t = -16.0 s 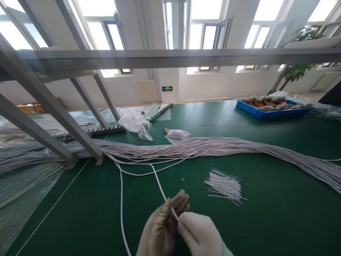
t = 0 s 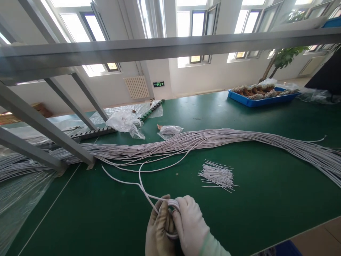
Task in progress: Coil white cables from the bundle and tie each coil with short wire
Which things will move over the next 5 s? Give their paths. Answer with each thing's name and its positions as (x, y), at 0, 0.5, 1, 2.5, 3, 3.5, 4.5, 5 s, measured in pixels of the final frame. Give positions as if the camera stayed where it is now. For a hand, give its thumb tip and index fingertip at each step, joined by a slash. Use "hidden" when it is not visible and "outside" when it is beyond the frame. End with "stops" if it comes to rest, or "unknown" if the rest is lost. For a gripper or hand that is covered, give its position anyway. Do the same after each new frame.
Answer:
long white cable: (172, 215) (176, 212) hidden (177, 223) (179, 224) (181, 220) (179, 226) (179, 228)
short white tie wire: hidden hidden hidden (184, 206) (180, 203) (186, 193) (182, 202) (184, 207)
right hand: (174, 208)/(174, 208) (178, 211)/(179, 211) (217, 197)/(210, 186) (190, 206)/(187, 210) (186, 216)/(177, 203) (182, 210)/(176, 198) (192, 192)/(181, 189) (186, 209)/(184, 209)

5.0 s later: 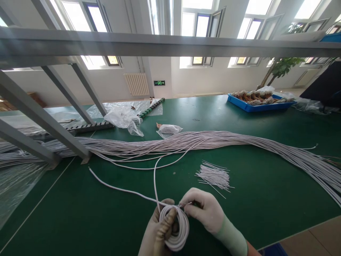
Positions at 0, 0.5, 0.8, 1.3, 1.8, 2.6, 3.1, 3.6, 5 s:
long white cable: (175, 227) (178, 232) (181, 232) (171, 222) (172, 221) (170, 222) (171, 222) (172, 222) (178, 205)
short white tie wire: (181, 206) (179, 210) (184, 209) (178, 204) (180, 208) (176, 205) (177, 206) (174, 205) hidden
left hand: (175, 208)/(173, 203) (178, 204)/(180, 208) (178, 199)/(182, 205) (168, 194)/(169, 199) (177, 201)/(174, 203) (169, 198)/(169, 201) (171, 198)/(170, 201) (168, 193)/(167, 198) (162, 195)/(168, 195)
right hand: (183, 209)/(181, 208) (186, 207)/(183, 212) (189, 218)/(194, 223) (187, 193)/(184, 194) (180, 212)/(189, 218) (178, 202)/(182, 213) (179, 208)/(187, 215) (179, 211)/(174, 205) (181, 201)/(178, 205)

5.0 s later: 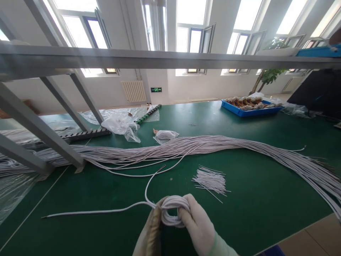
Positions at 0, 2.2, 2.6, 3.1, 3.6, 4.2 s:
long white cable: (175, 211) (175, 230) (174, 229) (175, 229) (176, 232) (173, 239)
short white tie wire: hidden (173, 226) (176, 234) (178, 200) (172, 211) (172, 215)
left hand: (158, 202)/(165, 202) (165, 208)/(170, 206) (166, 210)/(171, 207) (165, 207)/(173, 204) (168, 207)/(172, 211) (176, 217)/(173, 215)
right hand: (178, 207)/(175, 211) (181, 214)/(177, 217) (177, 233)/(172, 206) (178, 215)/(169, 201) (174, 212)/(169, 206) (175, 207)/(168, 204)

